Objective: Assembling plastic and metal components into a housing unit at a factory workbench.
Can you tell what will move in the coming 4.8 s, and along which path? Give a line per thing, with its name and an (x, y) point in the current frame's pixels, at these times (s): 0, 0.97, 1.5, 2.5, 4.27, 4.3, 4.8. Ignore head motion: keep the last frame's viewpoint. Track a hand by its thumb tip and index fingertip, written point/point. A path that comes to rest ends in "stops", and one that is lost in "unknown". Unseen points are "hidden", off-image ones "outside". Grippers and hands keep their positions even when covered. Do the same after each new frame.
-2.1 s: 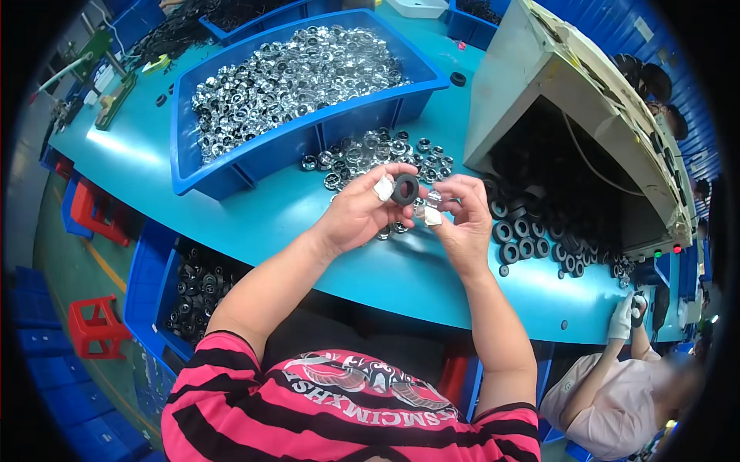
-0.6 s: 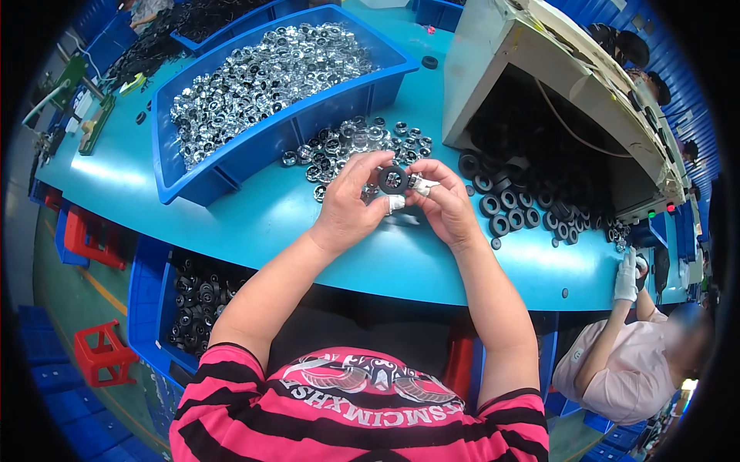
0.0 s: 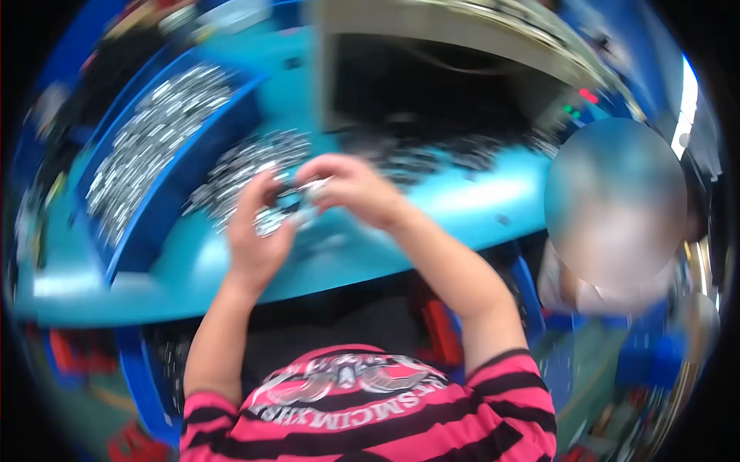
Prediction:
black rubber toy tire: (287, 199) (392, 327) (369, 322) (361, 304) (335, 315) (333, 314) (340, 318)
chrome wheel hub: (308, 194) (399, 322) (374, 318) hidden (361, 314) (360, 313) (413, 308)
left hand: (295, 214)/(277, 169) (388, 340)/(404, 316) (368, 337)/(381, 314) (356, 315)/(355, 311) (328, 305)/(336, 306) (327, 305)/(336, 305) (335, 310)/(341, 306)
right hand: (316, 195)/(303, 183) (394, 327)/(389, 318) (370, 321)/(367, 317) (371, 313)/(364, 308) (355, 322)/(351, 308) (355, 322)/(351, 308) (422, 304)/(415, 298)

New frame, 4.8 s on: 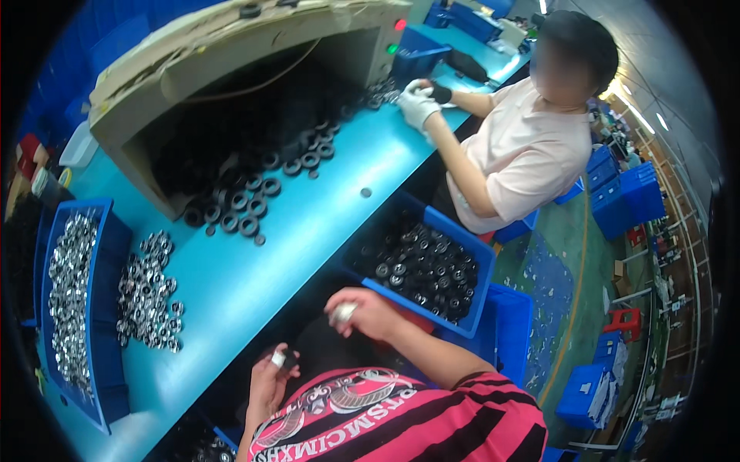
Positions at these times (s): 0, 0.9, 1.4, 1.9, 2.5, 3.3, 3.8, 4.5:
black rubber toy tire: (288, 359) (288, 353) (289, 351) (287, 353) (288, 354) (257, 379) (243, 386) (252, 376)
chrome wheel hub: (335, 316) (411, 218) (381, 246) (344, 283) (337, 300) (272, 377) (252, 381) (258, 377)
left hand: (278, 355)/(284, 348) (276, 349)/(285, 342) (276, 348)/(287, 341) (280, 352)/(284, 342) (281, 351)/(286, 343) (257, 386)/(250, 363) (245, 397)/(238, 370) (259, 376)/(253, 362)
right hand: (340, 310)/(332, 307) (416, 219)/(413, 214) (389, 247)/(384, 240) (351, 281)/(346, 275) (345, 301)/(336, 295) (282, 386)/(265, 372) (261, 389)/(246, 375) (270, 381)/(250, 365)

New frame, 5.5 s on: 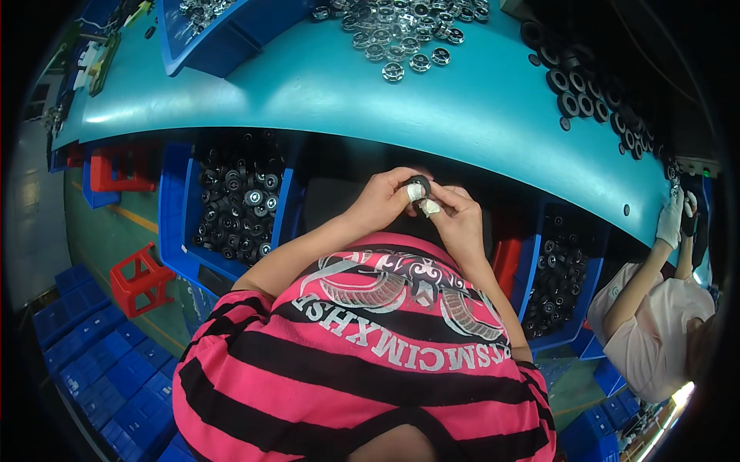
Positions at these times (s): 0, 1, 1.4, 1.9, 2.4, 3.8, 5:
black rubber toy tire: (417, 187) (427, 186) (426, 188) (419, 187) (417, 195) (430, 203) (423, 207)
chrome wheel hub: (419, 189) (427, 185) (429, 189) hidden hidden (430, 203) (426, 206)
left hand: (420, 190)/(429, 181) (429, 202)/(436, 172) (424, 203)/(433, 179) (418, 191)/(424, 172) (421, 208)/(431, 184) (423, 221)/(435, 189) (427, 222)/(427, 204)
right hand: (426, 204)/(426, 184) (441, 192)/(431, 190) (430, 192)/(426, 191) (424, 189)/(419, 181) (421, 188)/(415, 185) (444, 191)/(428, 189) (638, 240)/(645, 223)

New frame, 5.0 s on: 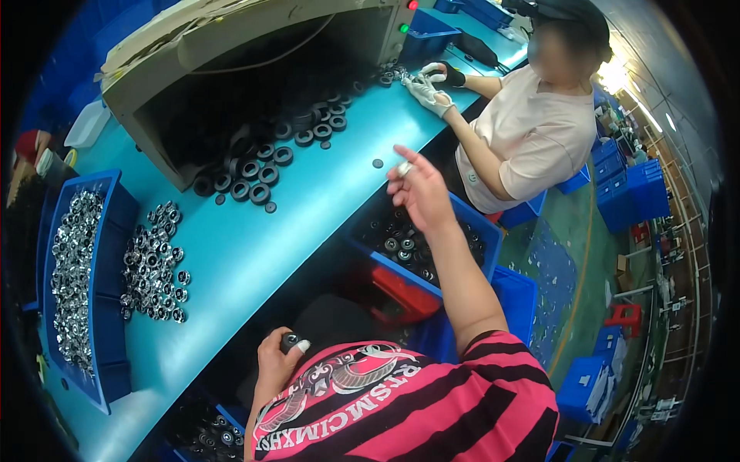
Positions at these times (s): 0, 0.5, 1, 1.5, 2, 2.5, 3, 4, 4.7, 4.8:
black rubber toy tire: (290, 342) (287, 346) (284, 342) (286, 346) (287, 349) (286, 348) (280, 333) (275, 334) (266, 342) (267, 342)
chrome wheel hub: (291, 340) (288, 344) hidden hidden hidden (286, 348) (280, 333) (275, 334) (266, 342) (267, 342)
left hand: (302, 346)/(290, 337) (299, 350)/(289, 339) (289, 345)/(287, 334) (290, 345)/(293, 335) (290, 348)/(293, 338) (296, 353)/(290, 336) (293, 346)/(278, 320) (287, 344)/(269, 326) (282, 345)/(259, 332) (283, 345)/(260, 333)
right hand: (398, 172)/(391, 154) (378, 184)/(371, 173) (401, 134)/(395, 130) (366, 204)/(353, 192) (329, 257)/(315, 251) (316, 291)/(301, 282) (305, 334)/(288, 323) (293, 331)/(283, 332) (274, 334)/(273, 340) (275, 334)/(273, 341)

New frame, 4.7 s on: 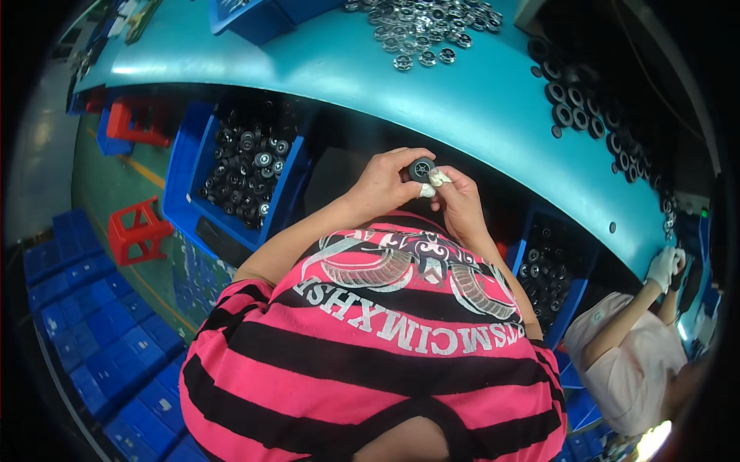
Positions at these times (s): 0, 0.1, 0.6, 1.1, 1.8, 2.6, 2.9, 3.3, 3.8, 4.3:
left hand: (430, 191)/(431, 159) (430, 191)/(431, 160) (439, 189)/(441, 160) (425, 183)/(424, 153) (370, 126)/(385, 103) (460, 130)/(474, 121) (458, 134)/(475, 126) (458, 131)/(472, 124) (462, 126)/(474, 120) (464, 117)/(474, 111)
right hand: (435, 176)/(425, 176) (435, 177)/(425, 177) (447, 183)/(435, 173) (457, 189)/(450, 183) (588, 37)/(591, 19) outside outside outside (585, 7)/outside (591, 25)/(589, 17)

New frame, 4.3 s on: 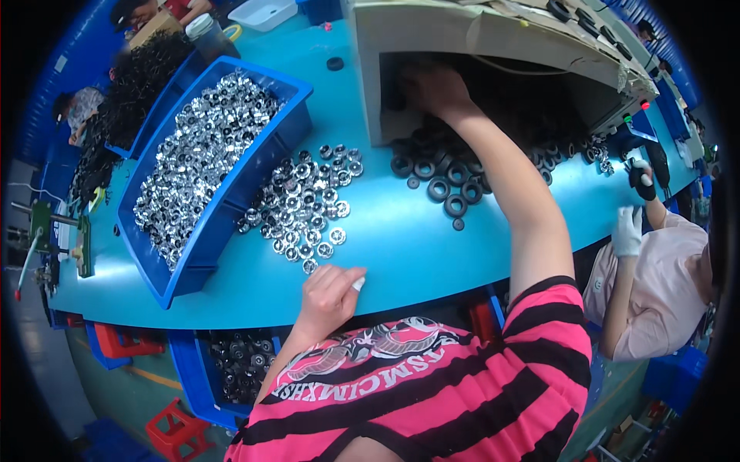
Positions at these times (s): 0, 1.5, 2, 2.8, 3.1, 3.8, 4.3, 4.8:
black rubber toy tire: hidden hidden hidden (417, 133) (401, 131) (334, 268) (335, 268) (349, 262)
chrome wheel hub: (356, 169) (356, 169) (356, 169) (356, 169) (356, 169) (356, 169) (361, 182) (379, 257)
left hand: (357, 281)/(359, 275) (352, 283)/(355, 278) (354, 282)/(357, 276) (364, 284)/(368, 279) (361, 280)/(363, 274) (304, 261)/(336, 241) (307, 263)/(336, 244) (322, 255)/(348, 253)
right hand: (411, 88)/(406, 80) (427, 201)/(424, 167) (448, 171)/(445, 157) (410, 144)/(412, 120) (393, 145)/(402, 117) (363, 173)/(352, 151) (366, 186)/(363, 171) (390, 265)/(382, 242)

